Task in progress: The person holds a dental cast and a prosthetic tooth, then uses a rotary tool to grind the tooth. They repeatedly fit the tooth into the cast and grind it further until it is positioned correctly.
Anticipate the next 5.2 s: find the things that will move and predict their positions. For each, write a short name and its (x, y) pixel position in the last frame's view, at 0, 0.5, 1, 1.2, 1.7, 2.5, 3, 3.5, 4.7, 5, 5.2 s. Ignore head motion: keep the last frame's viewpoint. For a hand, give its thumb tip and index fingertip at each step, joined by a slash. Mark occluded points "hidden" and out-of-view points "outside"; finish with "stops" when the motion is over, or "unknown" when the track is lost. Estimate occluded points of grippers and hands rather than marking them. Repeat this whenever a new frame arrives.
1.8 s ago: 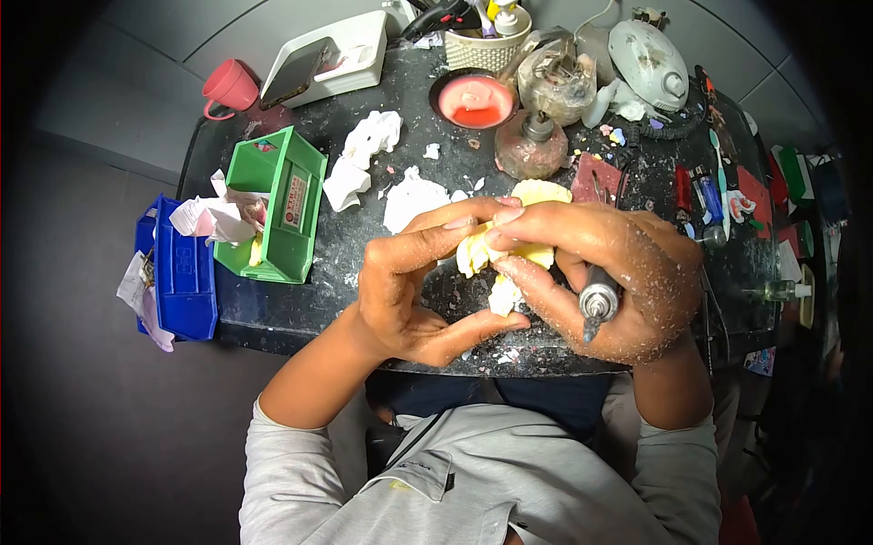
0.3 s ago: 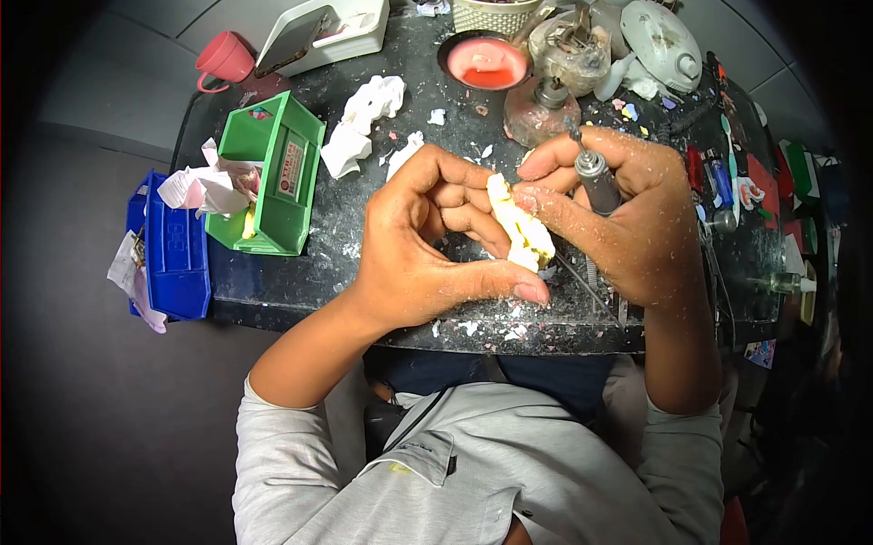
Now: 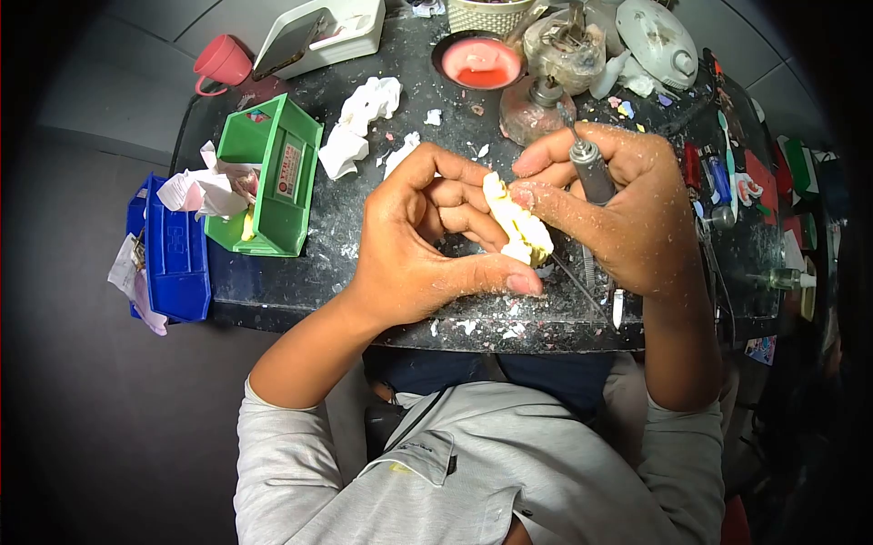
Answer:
gray rotary tool handpiece: (593, 174) (593, 169) (594, 168) (593, 167) (632, 144) (594, 168) (598, 161) (583, 171) (533, 211) stops
small white prosthetic tooth: hidden hidden hidden hidden (545, 151) (523, 176) (508, 192) (489, 192) (482, 196) stops
left hand: (523, 278)/(488, 180) (524, 277)/(490, 181) (524, 294)/(490, 176) (525, 292)/(489, 177) (518, 267)/(478, 180) (496, 205)/(505, 187) (498, 204)/(500, 185) (482, 196)/(484, 182) (462, 200)/(474, 186) stops
right hand: (522, 193)/(529, 174) (525, 194)/(532, 176) (525, 194)/(534, 178) (525, 197)/(531, 174) (559, 149)/(559, 134) (527, 192)/(524, 176) (528, 183)/(524, 164) (510, 192)/(517, 176) (470, 235)/(540, 231) stops

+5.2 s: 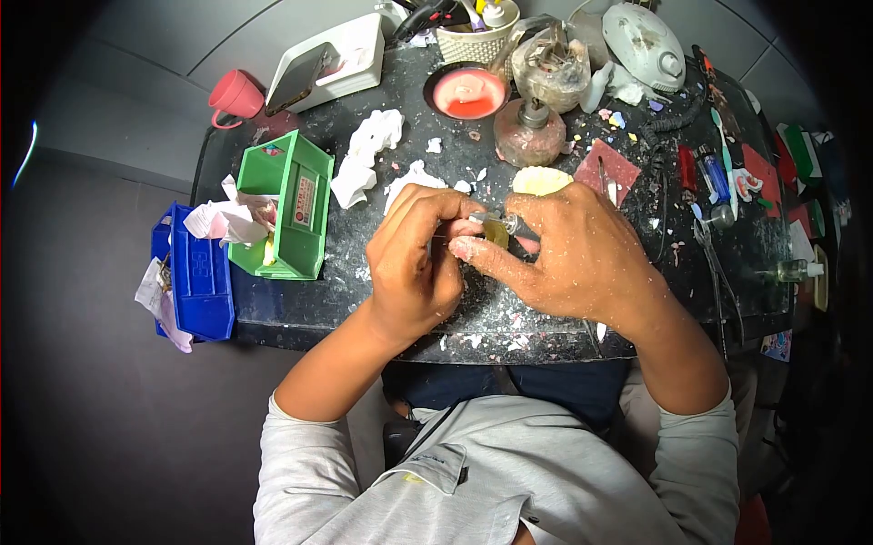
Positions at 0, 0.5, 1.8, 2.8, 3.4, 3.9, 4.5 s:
gray rotary tool handpiece: (522, 228) (521, 223) (515, 225) (514, 227) (516, 226) (518, 225) (570, 174)
left hand: (460, 224)/(468, 212) (458, 224)/(466, 212) (455, 214)/(458, 206) (453, 219)/(460, 208) (454, 218)/(461, 212) (456, 222)/(464, 211) (519, 265)/(483, 194)
right hand: (465, 249)/(529, 245) (465, 248)/(532, 246) (458, 251)/(520, 241) (460, 249)/(524, 244) (463, 246)/(525, 249) (465, 248)/(526, 246) (502, 195)/(514, 188)

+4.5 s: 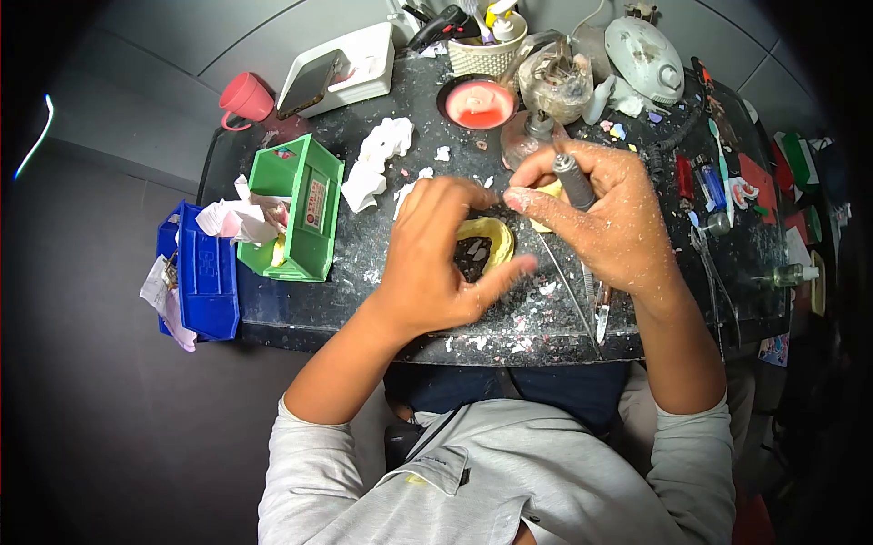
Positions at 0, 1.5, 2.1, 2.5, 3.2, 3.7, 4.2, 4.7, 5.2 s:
yellow horseshoe-shaped dental cast: (495, 236) (516, 237) (515, 236) (514, 231) (511, 244) (515, 246) stops
gray rotary tool handpiece: (574, 183) (551, 213) (557, 211) (559, 214) (546, 221) (554, 218) (555, 220) (556, 218) (566, 216)
left hand: (524, 268)/(491, 200) (529, 275)/(488, 180) (526, 278)/(481, 176) (521, 269)/(483, 176) (523, 278)/(482, 183) (516, 281)/(486, 224) (530, 291)/(476, 225) (528, 291)/(458, 225) (537, 293)/(459, 229)
right hand: (511, 201)/(522, 195) (502, 237)/(514, 208) (511, 221)/(516, 194) (510, 222)/(517, 197) (515, 230)/(508, 201) (518, 223)/(516, 199) (523, 226)/(522, 204) (521, 220)/(520, 198) (516, 221)/(520, 197)

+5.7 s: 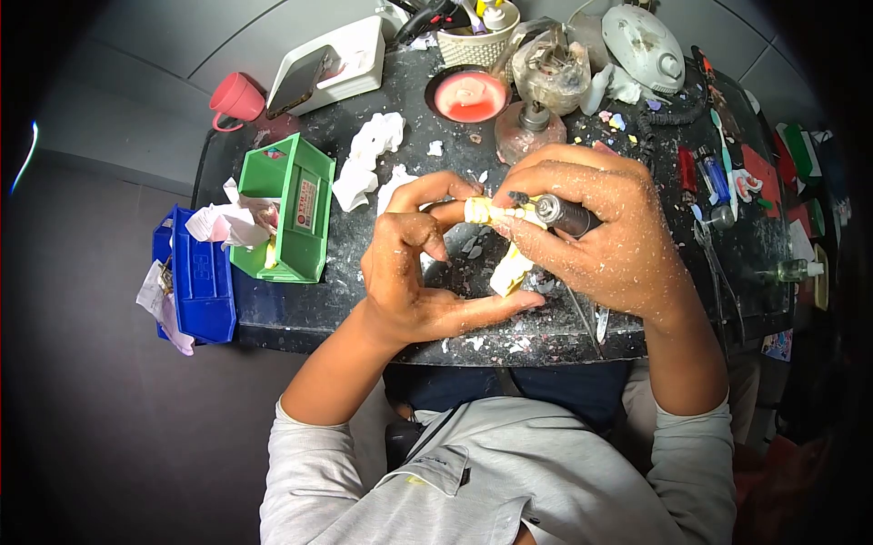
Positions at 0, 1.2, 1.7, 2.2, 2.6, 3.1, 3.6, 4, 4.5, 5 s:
yellow horseshoe-shaped dental cast: (511, 251) (516, 252) (506, 247) (485, 229) (483, 237) (482, 224) (467, 208) (473, 218) (473, 238) (496, 262)
gray rotary tool handpiece: (565, 215) (573, 196) (590, 221) (594, 267) (568, 268) (560, 255) (562, 254) (571, 233) (587, 233) (590, 214)
left hand: (527, 299)/(442, 237) (529, 331)/(439, 239) (527, 315)/(449, 281) (509, 263)/(438, 298) (523, 301)/(410, 275) (520, 284)/(421, 263) (511, 255)/(439, 254) (497, 227)/(405, 153) (486, 261)/(461, 201) (505, 285)/(496, 218)
right hand: (508, 219)/(514, 199) (516, 219)/(513, 215) (516, 225)/(516, 207) (508, 239)/(507, 216) (507, 284)/(492, 210) (510, 257)/(491, 198) (493, 244)/(485, 204) (500, 246)/(492, 195) (526, 253)/(493, 224) (533, 250)/(527, 232)

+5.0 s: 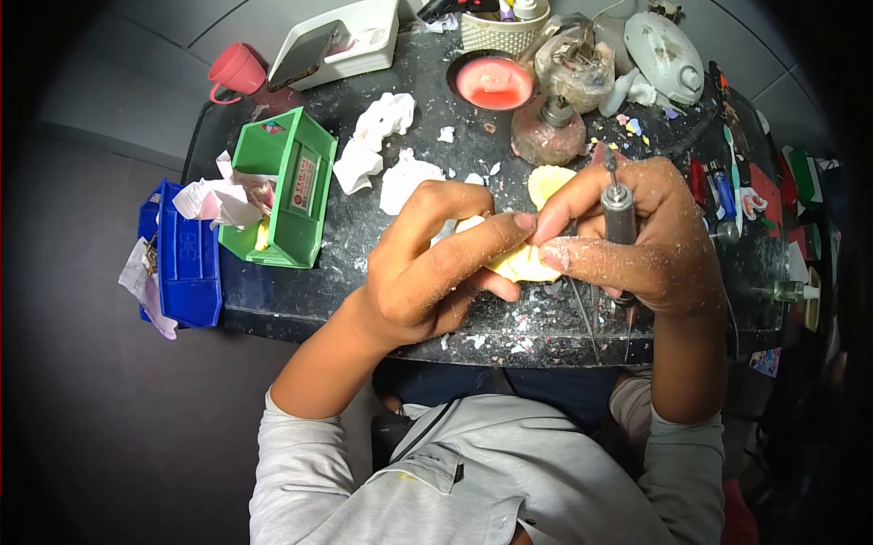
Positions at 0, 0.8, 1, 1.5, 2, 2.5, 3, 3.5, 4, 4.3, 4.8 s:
yellow horseshoe-shaped dental cast: (518, 262) (521, 267) (520, 272) (518, 278) (517, 274) (526, 238) stops
gray rotary tool handpiece: (619, 221) (617, 207) (617, 211) (627, 232) (621, 225) (646, 184) (625, 192) (596, 228) (557, 232) (555, 236) (551, 237)
small white prosthetic tooth: hidden hidden hidden hidden hidden (557, 200) (534, 202) (496, 200) (505, 226) stops
left hand: (523, 286)/(526, 215) (526, 291)/(524, 215) (526, 295)/(520, 225) (515, 286)/(512, 239) (521, 299)/(510, 226) (516, 261)/(516, 218) (521, 246)/(515, 221) (491, 218)/(498, 194) (497, 239)/(496, 216) (497, 241)/(497, 219) (487, 236)/(494, 215)
right hand: (558, 253)/(552, 233) (557, 271)/(558, 245) (555, 269)/(557, 228) (556, 282)/(561, 250) (557, 275)/(553, 252) (570, 217)/(570, 195) (553, 212)/(557, 187) (518, 212)/(530, 204) (478, 275)/(554, 256) (476, 276)/(555, 262) (476, 269)/(548, 260)

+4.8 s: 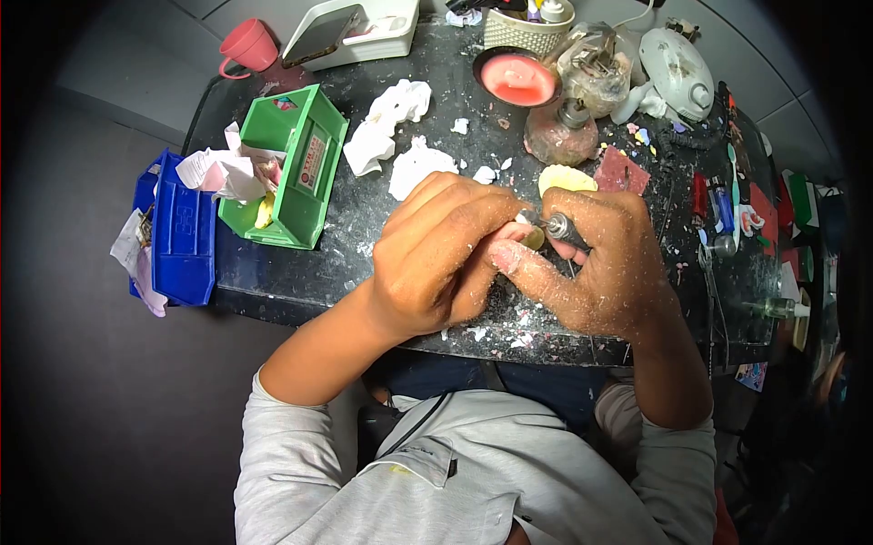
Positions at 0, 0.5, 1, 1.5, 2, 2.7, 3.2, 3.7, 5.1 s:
gray rotary tool handpiece: (566, 232) (567, 230) (573, 229) (565, 229) (567, 227) (561, 228) (561, 226) (563, 224) (594, 229)
left hand: (504, 226)/(515, 205) (512, 232)/(515, 211) (503, 226)/(514, 210) (497, 221)/(512, 204) (497, 222)/(513, 207) (494, 220)/(509, 209) (494, 217)/(507, 209) (496, 220)/(508, 207) (512, 207)/(519, 213)
right hand: (492, 257)/(560, 254) (496, 255)/(552, 248) (499, 252)/(554, 246) (495, 248)/(540, 240) (497, 242)/(548, 244) (496, 244)/(549, 241) (495, 243)/(547, 241) (497, 239)/(549, 238) (534, 221)/(529, 190)

